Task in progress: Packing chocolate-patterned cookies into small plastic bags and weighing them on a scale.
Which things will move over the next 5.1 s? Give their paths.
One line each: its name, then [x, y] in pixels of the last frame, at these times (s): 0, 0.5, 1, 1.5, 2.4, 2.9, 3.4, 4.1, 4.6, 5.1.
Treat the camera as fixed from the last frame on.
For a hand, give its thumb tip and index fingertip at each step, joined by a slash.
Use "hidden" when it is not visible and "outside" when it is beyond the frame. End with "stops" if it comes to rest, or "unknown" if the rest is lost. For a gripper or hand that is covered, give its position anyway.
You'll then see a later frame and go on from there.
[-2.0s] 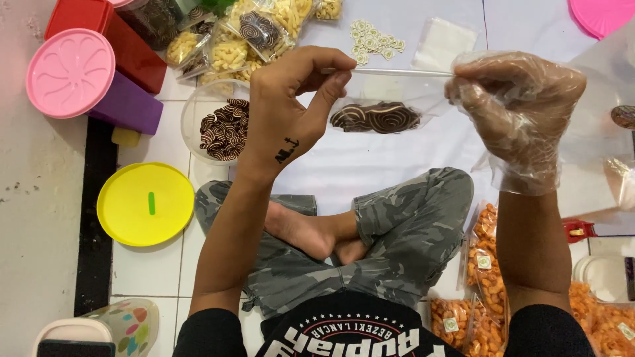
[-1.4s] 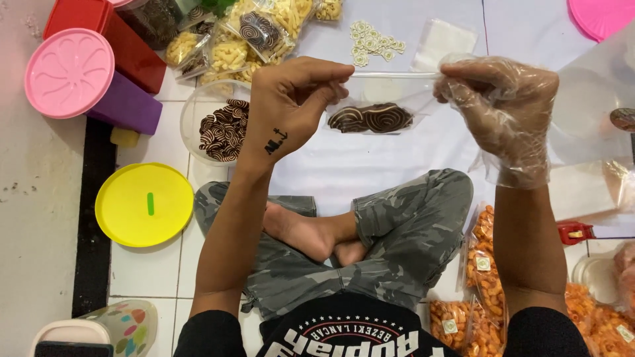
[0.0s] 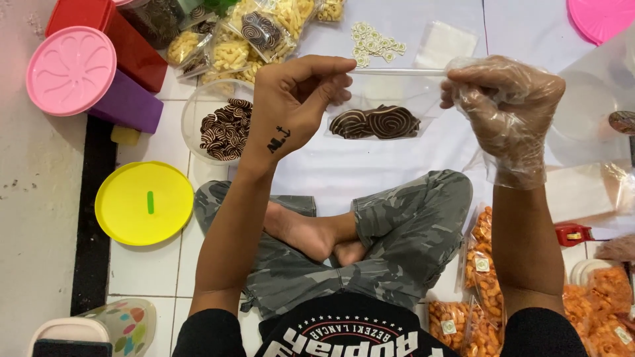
clear bag of chocolate swirl cookies: [382, 110] [378, 107] [381, 109] [381, 106] [385, 105] [386, 108] [386, 105] [391, 100] [393, 89] [390, 102]
left hand: [344, 85]/[351, 64] [348, 78]/[347, 66] [347, 87]/[354, 68] [347, 82]/[352, 58] [348, 85]/[353, 51] [333, 88]/[354, 69] [350, 91]/[355, 72] [349, 75]/[358, 55] [350, 63]/[352, 54] [361, 71]/[363, 62]
right hand: [453, 95]/[457, 77] [443, 82]/[448, 70] [451, 97]/[459, 75] [444, 81]/[450, 63] [454, 80]/[462, 61] [457, 95]/[470, 81] [452, 90]/[466, 74] [464, 77]/[476, 65] [468, 65]/[473, 60] [426, 98]/[439, 59]

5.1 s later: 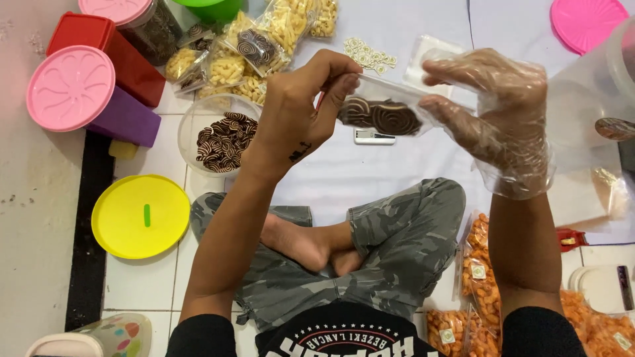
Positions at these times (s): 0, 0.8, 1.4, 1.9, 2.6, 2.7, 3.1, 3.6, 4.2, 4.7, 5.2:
clear bag of chocolate swirl cookies: [383, 109] [386, 120] [381, 119] [386, 129] [378, 115] [378, 115] [378, 115] [376, 102] [406, 72] [403, 89] [398, 96]
red tape dispenser: [319, 101] [319, 101] [319, 101] [319, 101] [319, 101] [319, 101] [319, 101] [319, 101] [319, 101] [327, 88] [332, 82]
left hand: [354, 80]/[356, 71] [374, 94]/[375, 86] [358, 102]/[359, 94] [380, 104]/[374, 103] [345, 93]/[346, 87] [343, 90]/[346, 83] [354, 96]/[357, 89] [356, 78]/[362, 74] [337, 57]/[336, 38] [317, 120]/[314, 125] [317, 113]/[317, 121]
right hand: [418, 104]/[429, 68] [406, 105]/[413, 90] [426, 107]/[433, 96] [421, 116]/[426, 106] [434, 109]/[444, 95] [437, 107]/[447, 92] [415, 125]/[413, 82] [410, 105]/[406, 94] [433, 63]/[433, 65] [425, 84]/[426, 88] [421, 91]/[420, 96]

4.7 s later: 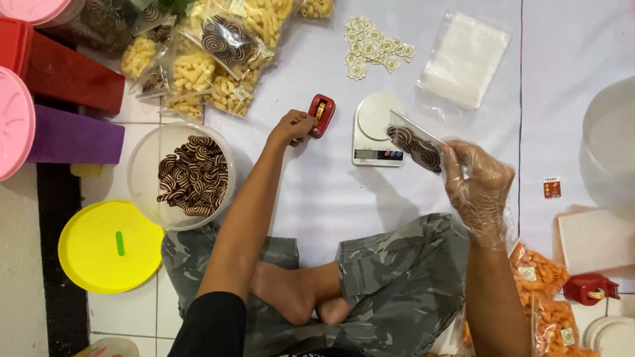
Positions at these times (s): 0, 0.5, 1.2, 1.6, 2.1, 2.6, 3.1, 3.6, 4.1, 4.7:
clear bag of chocolate swirl cookies: [417, 144] [409, 152] [406, 156] [402, 155] [400, 154] [417, 211] [417, 278] [416, 294] [416, 307] [422, 322]
left hand: [315, 124]/[312, 127] [313, 121]/[314, 128] [308, 127]/[308, 134] [310, 132]/[308, 138] [299, 136]/[304, 139] [409, 213]/[421, 199] [407, 260]/[417, 239] [409, 272]/[410, 259] [412, 280]/[408, 267] [425, 288]/[398, 296]
right hand: [447, 143]/[448, 149] [440, 152]/[438, 157] [436, 154]/[434, 158] [435, 155]/[432, 158] [432, 152]/[433, 157] [445, 198]/[443, 204] [445, 263]/[443, 272] [439, 289]/[435, 290] [433, 293]/[428, 292] [441, 315]/[438, 317]

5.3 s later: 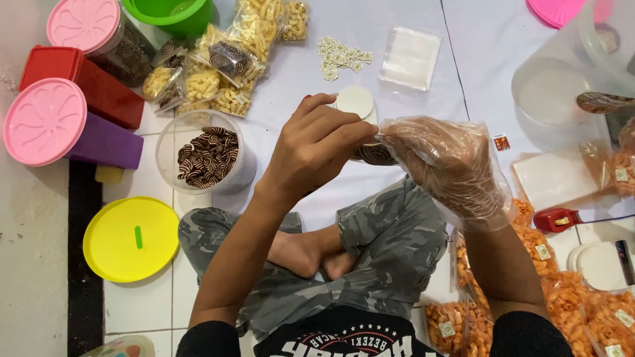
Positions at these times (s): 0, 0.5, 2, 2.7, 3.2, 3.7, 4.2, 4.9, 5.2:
clear bag of chocolate swirl cookies: [374, 150] [369, 145] [364, 147] [351, 143] [368, 119] [339, 149] [335, 151] [277, 93] [208, 56]
left hand: [372, 127]/[374, 131] [366, 121]/[365, 123] [363, 133]/[360, 132] [340, 139]/[345, 137] [336, 129]/[325, 118] [287, 147]/[339, 140] [334, 174]/[329, 160] [266, 99]/[275, 102] [191, 64]/[213, 67]
right hand: [389, 129]/[388, 131] [379, 121]/[380, 122] [381, 131]/[372, 129] [374, 135]/[376, 102] [366, 136]/[373, 121] [363, 162]/[386, 112] [350, 171]/[348, 151] [361, 140]/[359, 135] [364, 149]/[363, 142]

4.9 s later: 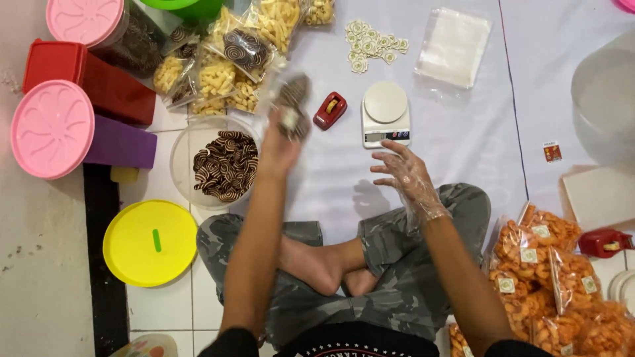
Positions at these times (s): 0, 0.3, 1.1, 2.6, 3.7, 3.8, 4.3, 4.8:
clear bag of chocolate swirl cookies: [289, 104] [212, 49] [214, 67] stops
empty clear plastic bag: hidden hidden hidden [437, 64] [438, 67] [436, 70] [440, 57] [441, 77]
left hand: [278, 100]/[288, 102] [196, 50]/[221, 51] [397, 100]/[396, 96] [401, 82]/[398, 85] [414, 80]/[396, 79] [409, 82]/[401, 84] [415, 58]/[409, 67] [431, 91]/[427, 90]
right hand: [386, 157]/[384, 143] [389, 162]/[388, 149] [459, 161]/[453, 157] [466, 188]/[457, 177] [463, 185]/[454, 175] [462, 185]/[454, 174] [465, 182]/[456, 173] [492, 160]/[486, 155]

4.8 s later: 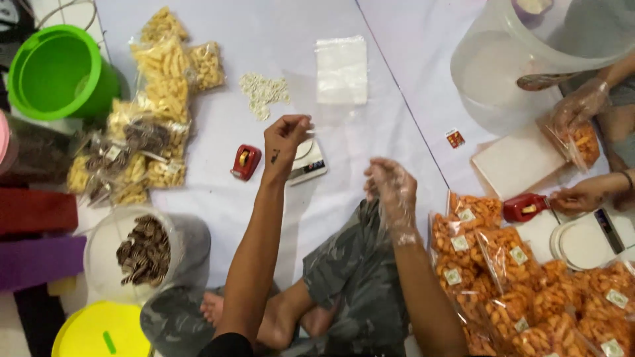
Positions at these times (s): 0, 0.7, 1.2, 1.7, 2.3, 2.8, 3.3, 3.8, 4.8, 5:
empty clear plastic bag: [308, 107] [308, 205] [285, 238] [302, 222] [319, 213] [302, 207] [298, 221] [303, 224] [220, 188] [237, 185]
left hand: [306, 121]/[305, 119] [270, 208]/[261, 190] [262, 214]/[266, 211] [287, 212]/[285, 217] [296, 219]/[297, 214] [291, 191]/[295, 203] [284, 212]/[263, 194] [294, 216]/[274, 187] [233, 177]/[232, 174] [252, 168]/[251, 165]
right hand: [376, 166]/[374, 161] [325, 210]/[326, 208] [301, 251]/[304, 248] [319, 197]/[318, 188] [342, 175]/[341, 176] [294, 265]/[290, 239] [301, 232]/[314, 233] [313, 214]/[317, 222] [259, 176]/[254, 154] [263, 98]/[270, 99]

